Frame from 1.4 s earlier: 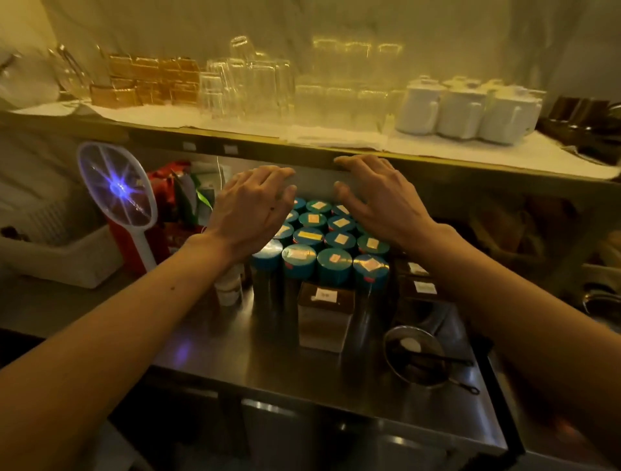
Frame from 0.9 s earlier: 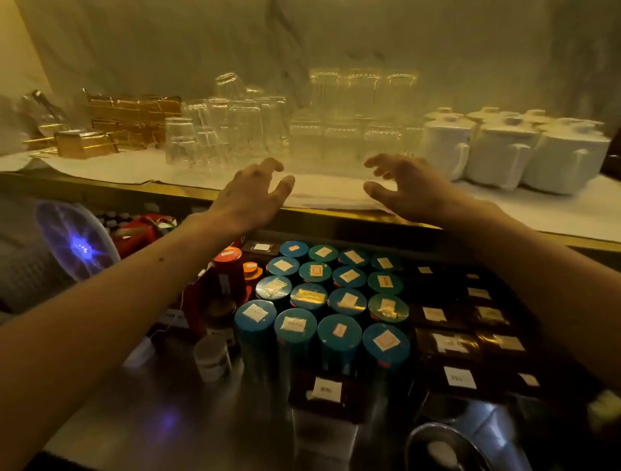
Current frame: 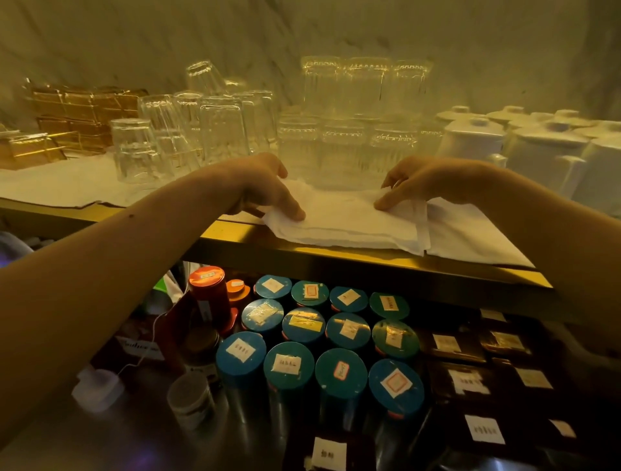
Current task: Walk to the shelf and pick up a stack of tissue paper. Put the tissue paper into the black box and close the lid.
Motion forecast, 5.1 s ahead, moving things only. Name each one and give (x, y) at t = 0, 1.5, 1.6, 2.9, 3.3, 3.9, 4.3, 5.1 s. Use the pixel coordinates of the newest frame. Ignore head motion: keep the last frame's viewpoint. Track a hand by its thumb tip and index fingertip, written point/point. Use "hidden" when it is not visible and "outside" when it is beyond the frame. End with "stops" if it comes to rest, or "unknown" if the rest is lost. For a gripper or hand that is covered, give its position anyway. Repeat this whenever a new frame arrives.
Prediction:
stack of white tissue paper: (344, 216) (378, 239) (395, 279) hidden hidden hidden hidden hidden
left hand: (302, 216)/(289, 178) (310, 239)/(323, 230) (319, 261)/(332, 252) unknown
right hand: (376, 206)/(378, 199) (447, 229)/(427, 210) (474, 274)/(454, 246) unknown

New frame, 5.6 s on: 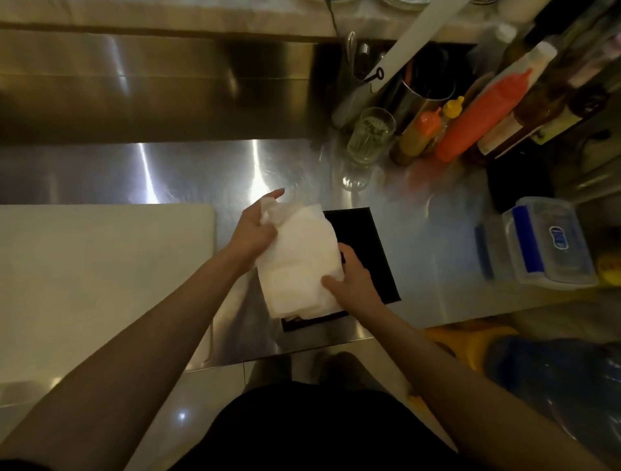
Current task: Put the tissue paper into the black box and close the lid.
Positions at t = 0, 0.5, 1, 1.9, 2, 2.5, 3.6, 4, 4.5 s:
stack of white tissue paper: (299, 260) (300, 263) (305, 263) (303, 263) (304, 264) (303, 266) (303, 270) stops
black tissue box with hinged lid: (347, 260) (347, 260) (347, 260) (347, 260) (347, 260) (347, 260) (347, 260) (338, 264) (319, 267)
left hand: (277, 224)/(285, 189) (284, 237)/(281, 193) (290, 237)/(269, 195) (328, 272)/(313, 237) (330, 271)/(315, 238) (326, 274)/(314, 242) (323, 291)/(309, 233) (302, 264)/(279, 224) (260, 256)/(293, 256)
right hand: (324, 278)/(334, 244) (320, 283)/(333, 241) (321, 287)/(339, 244) (338, 282)/(356, 245) (347, 281)/(363, 245) (371, 266)/(379, 236) (382, 253)/(385, 236) (394, 237)/(381, 235) (362, 238)/(347, 240)

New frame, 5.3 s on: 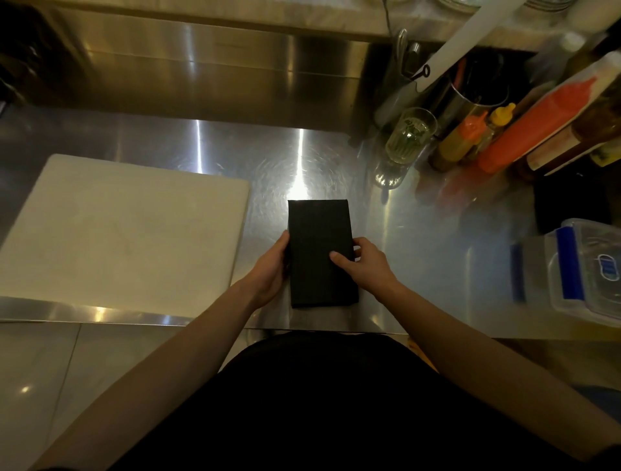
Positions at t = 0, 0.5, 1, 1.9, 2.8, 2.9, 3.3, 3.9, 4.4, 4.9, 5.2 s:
stack of white tissue paper: hidden hidden (318, 185) (320, 244) stops
black tissue box with hinged lid: (321, 253) (323, 224) (322, 211) (321, 248) stops
left hand: (290, 233)/(307, 234) (275, 195)/(297, 195) (277, 184)/(284, 184) (299, 259)/(289, 234) stops
right hand: (331, 252)/(347, 242) (345, 232)/(349, 218) (366, 193)/(350, 196) (328, 256)/(339, 226) (321, 239)/(327, 244) (316, 244)/(325, 240) (321, 245)/(323, 242) (318, 249)/(320, 226) (322, 247)/(322, 231) (327, 236)/(327, 237) (335, 235)/(334, 236)

